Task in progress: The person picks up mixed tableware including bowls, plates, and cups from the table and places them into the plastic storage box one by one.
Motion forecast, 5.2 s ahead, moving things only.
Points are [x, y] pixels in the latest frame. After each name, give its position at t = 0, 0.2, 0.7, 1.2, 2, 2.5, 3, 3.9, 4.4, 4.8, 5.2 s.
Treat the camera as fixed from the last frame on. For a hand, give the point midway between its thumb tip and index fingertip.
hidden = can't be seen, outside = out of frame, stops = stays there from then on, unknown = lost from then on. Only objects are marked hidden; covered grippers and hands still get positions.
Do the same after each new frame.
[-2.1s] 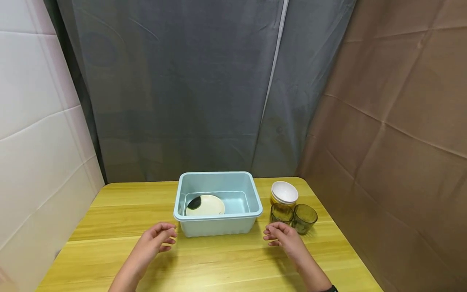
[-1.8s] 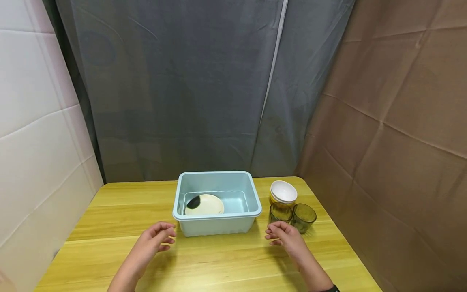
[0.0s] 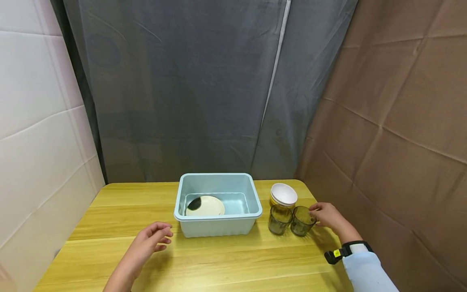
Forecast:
smoky green glass cup: [303, 221] [302, 221] [303, 221] [308, 224] [295, 234] [271, 237] [250, 239] [224, 246] [214, 248] [211, 249] [210, 250]
left hand: [176, 228] [176, 228] [175, 228] [174, 228] [176, 227] [180, 229] [187, 230] [200, 235] [208, 237] [209, 240] [206, 241]
right hand: [315, 211] [314, 213] [316, 214] [321, 216] [306, 225] [284, 228] [263, 231] [238, 237] [229, 239] [225, 240] [223, 241]

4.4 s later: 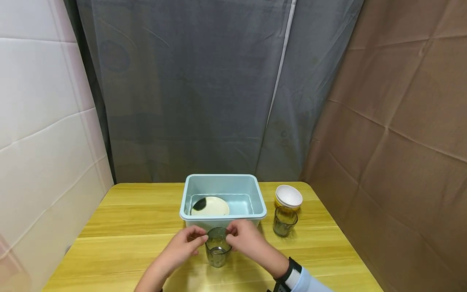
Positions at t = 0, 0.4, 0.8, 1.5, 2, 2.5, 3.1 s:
smoky green glass cup: [218, 247] [215, 248] [214, 248] [211, 253] [210, 245] [215, 222] [227, 187]
left hand: [213, 237] [213, 240] [211, 240] [208, 242] [208, 233] [213, 210] [226, 178]
right hand: [233, 239] [230, 240] [228, 241] [228, 240] [243, 254] [245, 259] [250, 261]

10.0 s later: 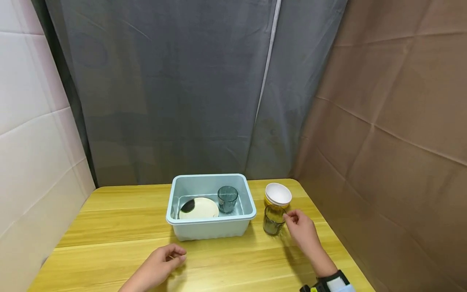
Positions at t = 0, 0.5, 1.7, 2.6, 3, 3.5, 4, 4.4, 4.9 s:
smoky green glass cup: [274, 220] [274, 220] [274, 230] [242, 251] [224, 255] [212, 255] [209, 254] stops
left hand: [191, 256] [190, 257] [189, 257] [196, 255] [201, 253] [208, 247] [208, 245] stops
right hand: [290, 217] [288, 213] [287, 222] [254, 241] [237, 245] [226, 245] [223, 245] stops

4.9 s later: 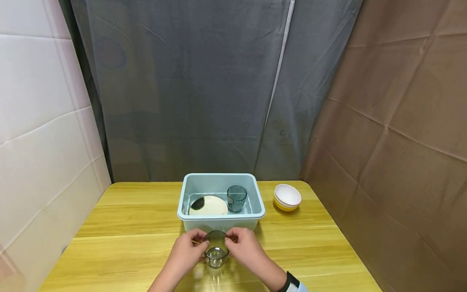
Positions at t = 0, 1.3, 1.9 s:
smoky green glass cup: [216, 249] [201, 241] [215, 199]
left hand: [214, 241] [200, 230] [215, 187]
right hand: [230, 242] [240, 255] [245, 258]

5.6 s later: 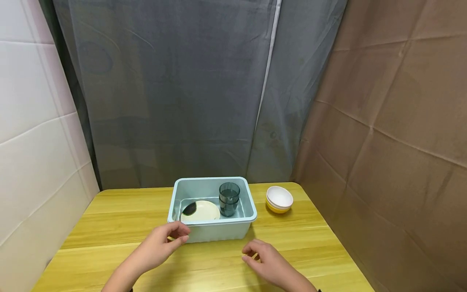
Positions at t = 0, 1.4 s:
left hand: [195, 237] [192, 257]
right hand: [246, 257] [263, 237]

